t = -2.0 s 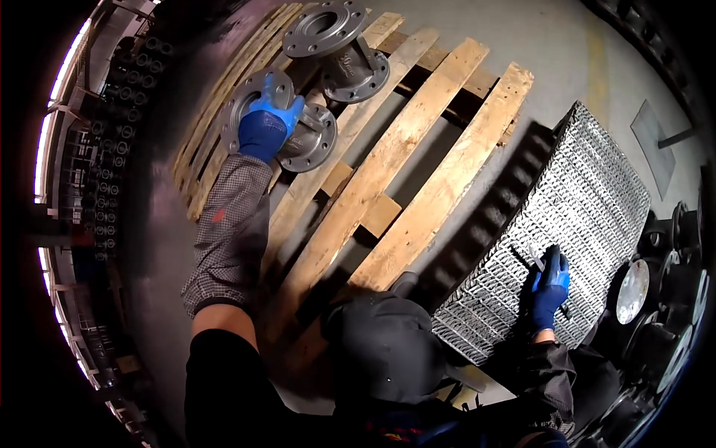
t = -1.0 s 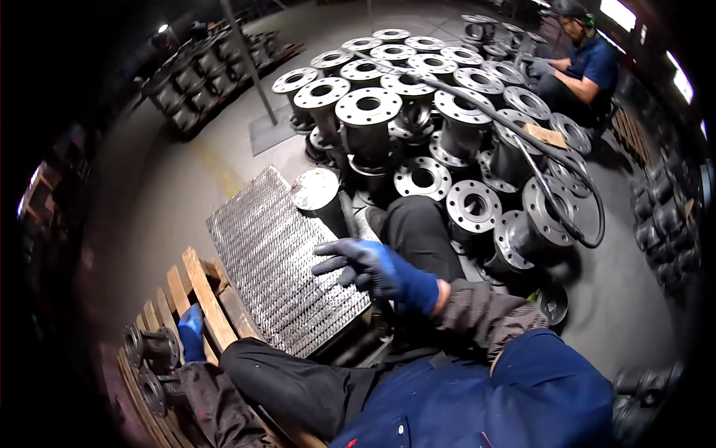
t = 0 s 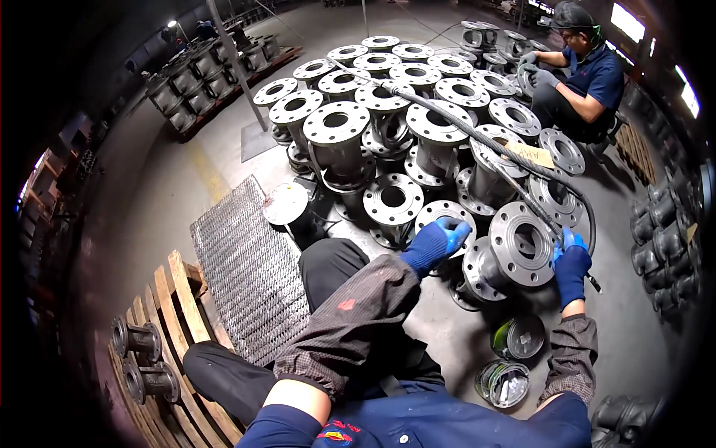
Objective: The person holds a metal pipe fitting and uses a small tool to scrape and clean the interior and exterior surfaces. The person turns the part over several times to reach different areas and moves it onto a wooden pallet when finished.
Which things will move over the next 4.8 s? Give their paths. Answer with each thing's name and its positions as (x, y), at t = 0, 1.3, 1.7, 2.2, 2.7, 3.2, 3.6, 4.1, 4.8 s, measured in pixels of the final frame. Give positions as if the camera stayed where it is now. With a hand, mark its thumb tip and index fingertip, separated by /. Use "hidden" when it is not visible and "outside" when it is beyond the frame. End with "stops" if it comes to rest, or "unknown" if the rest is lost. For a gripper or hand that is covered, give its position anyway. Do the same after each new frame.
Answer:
grey flanged metal pipe fitting: (509, 253) (408, 259) (297, 254) (255, 262) (234, 261) (235, 278) (232, 280) (221, 282) (251, 268)
thin flat metal scraper: (582, 272) hidden (344, 204) (286, 227) (238, 247) (239, 253) (237, 247) (235, 238) (263, 198)
long dark air hose: (498, 148) (473, 124) stops
left hand: (469, 226)/(461, 229) (379, 236)/(381, 244) (260, 250)/(267, 245) (208, 267)/(222, 253) (198, 263)/(209, 262) (206, 293)/(222, 292) (196, 294)/(211, 292) (187, 295)/(203, 297) (215, 258)/(220, 261)
right hand: (559, 245)/(565, 227) (459, 246)/(455, 238) (334, 223)/(328, 217) (276, 224)/(278, 220) (237, 238)/(243, 232) (239, 247)/(243, 244) (238, 264)/(248, 259) (241, 253)/(244, 255) (263, 214)/(265, 212)

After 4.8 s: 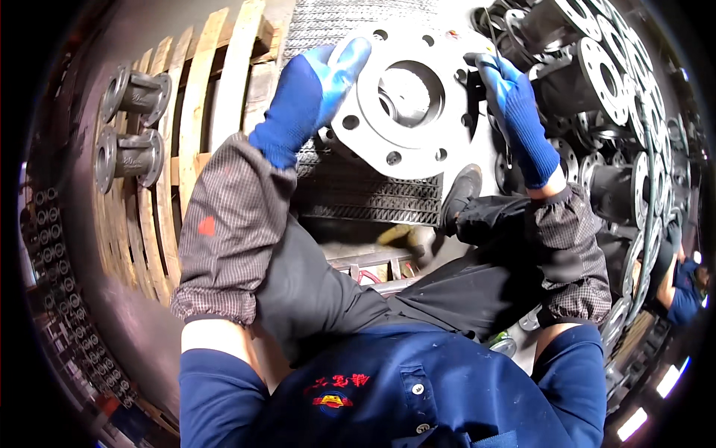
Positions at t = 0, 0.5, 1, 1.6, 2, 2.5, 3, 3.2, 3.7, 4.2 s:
grey flanged metal pipe fitting: (399, 103) (413, 147) (348, 185) (295, 187) (294, 163) (264, 150) (268, 148) (263, 147) (259, 147) (269, 169)
thin flat metal scraper: (496, 47) (534, 98) (454, 130) (384, 132) (450, 106) (399, 101) (383, 100) (377, 99) (365, 98) (364, 182)
left hand: (369, 55)/(355, 56) (376, 107)/(367, 81) (297, 113)/(287, 98) (309, 229)/(272, 154) (250, 166)/(235, 102) (208, 155)/(190, 118) (210, 160)/(191, 114) (208, 154)/(189, 114) (207, 156)/(191, 121) (210, 200)/(186, 142)
right hand: (481, 62)/(473, 58) (497, 108)/(484, 99) (422, 153)/(412, 163) (356, 137)/(329, 132) (429, 114)/(410, 121) (386, 114)/(380, 122) (250, 99)/(279, 55) (268, 97)/(277, 69) (348, 91)/(357, 88) (337, 190)/(335, 184)

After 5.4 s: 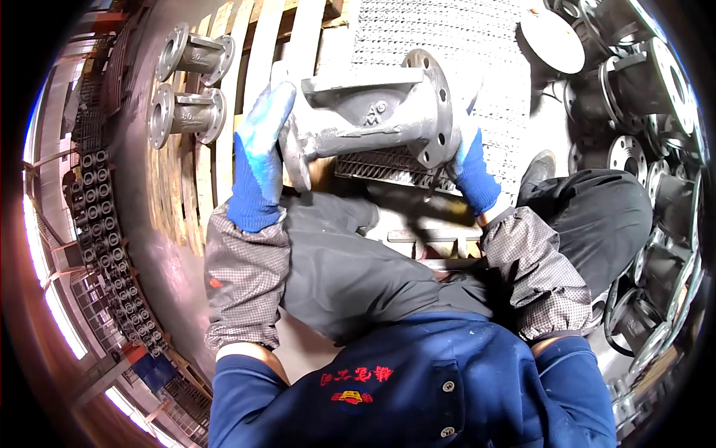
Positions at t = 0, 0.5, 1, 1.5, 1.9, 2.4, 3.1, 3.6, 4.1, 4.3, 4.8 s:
grey flanged metal pipe fitting: (364, 115) (410, 121) (388, 145) (392, 159) (391, 159) (378, 164) (376, 162) (382, 161) (384, 161) (384, 160) (380, 165)
thin flat metal scraper: (459, 143) (443, 216) (524, 125) (515, 129) (574, 118) (567, 106) (563, 80) (580, 94) (585, 108) (578, 87) (561, 81)
left hand: (286, 115)/(290, 88) (382, 116)/(340, 50) (332, 171)/(300, 107) (344, 213)/(321, 140) (360, 211)/(332, 139) (360, 214)/(338, 135) (361, 216)/(339, 140) (367, 218)/(350, 140) (367, 215)/(349, 137) (368, 214)/(349, 134) (358, 211)/(339, 133)
right hand: (456, 105)/(438, 104) (463, 148)/(452, 133) (527, 103)/(499, 111) (528, 149)/(509, 117) (500, 116)/(479, 115) (498, 111)/(496, 110) (505, 106)/(482, 110) (522, 122)/(513, 119) (515, 110)/(513, 109) (519, 109)/(515, 104) (491, 104)/(483, 103)

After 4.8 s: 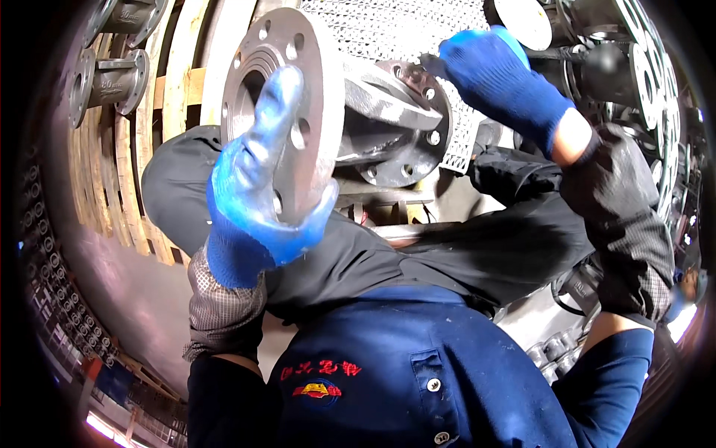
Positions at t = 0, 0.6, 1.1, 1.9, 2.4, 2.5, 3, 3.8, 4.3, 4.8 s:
grey flanged metal pipe fitting: (339, 121) (374, 84) (369, 72) (366, 62) (361, 67) (367, 62) (366, 57) (358, 59) stops
thin flat metal scraper: (537, 56) hidden hidden hidden (551, 50) (543, 37) (517, 24) (512, 21) (512, 18) (391, 89)
left hand: (306, 180)/(292, 78) (337, 73)/outside (319, 61)/outside (299, 57)/outside (292, 47)/(245, 15) (292, 57)/(256, 5) (291, 67)/(246, 12) (278, 73)/(235, 23) (272, 77)/(237, 14) (310, 41)/(252, 8)
right hand: (455, 66)/(446, 63) (572, 104)/(569, 89) (506, 170)/(503, 158) (511, 173)/(509, 160) (562, 74)/(554, 54) (557, 56)/(548, 38) (529, 39)/(519, 25) (521, 34)/(514, 24) (530, 37)/(514, 18) (433, 132)/(408, 86)

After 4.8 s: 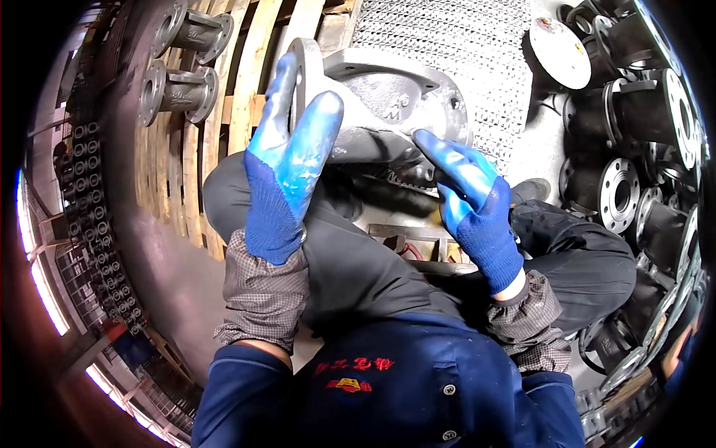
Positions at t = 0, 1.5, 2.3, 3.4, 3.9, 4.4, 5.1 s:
grey flanged metal pipe fitting: (378, 114) (378, 113) (381, 116) (383, 114) (384, 114) (382, 136) (378, 163)
thin flat metal scraper: (412, 139) (402, 144) (393, 152) (383, 150) (487, 171) (464, 219) (442, 268)
left hand: (335, 100)/(293, 64) (338, 102)/(293, 61) (336, 115)/(296, 62) (332, 110)/(303, 66) (319, 103)/(315, 67) (338, 160)/(293, 96) (339, 247)/(279, 166)
right hand: (451, 179)/(424, 137) (430, 182)/(416, 142) (416, 191)/(408, 150) (418, 191)/(387, 147) (492, 148)/(497, 127) (471, 167)/(466, 150) (453, 201)/(455, 185)

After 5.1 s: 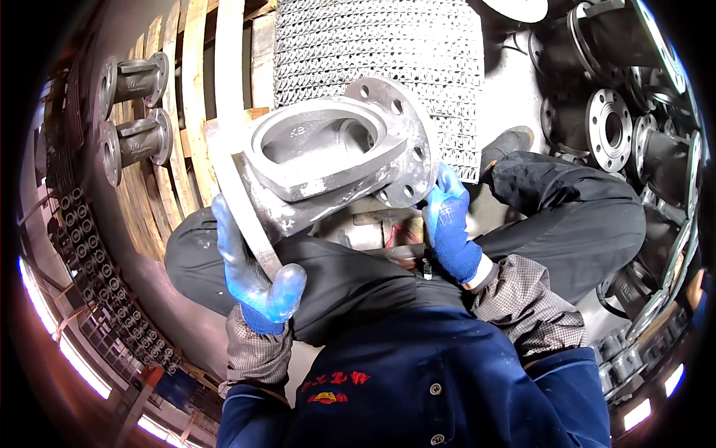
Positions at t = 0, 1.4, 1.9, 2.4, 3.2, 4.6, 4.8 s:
grey flanged metal pipe fitting: (324, 164) (337, 125) (333, 100) (328, 100) (331, 105) (366, 81) (351, 105)
thin flat metal scraper: (428, 249) (448, 174) (429, 164) (417, 179) (412, 182) (423, 162) (432, 178)
left hand: (293, 269)/(220, 203) (235, 97)/(239, 58) (251, 93)/(253, 62) (228, 77)/(224, 54) (239, 86)/(245, 58) (320, 79)/(279, 12) (279, 97)/(244, 45)
right hand: (424, 176)/(422, 157) (417, 107)/(416, 85) (415, 92)/(416, 66) (416, 103)/(413, 83) (435, 95)/(418, 86) (447, 88)/(437, 80) (448, 83)/(429, 73)

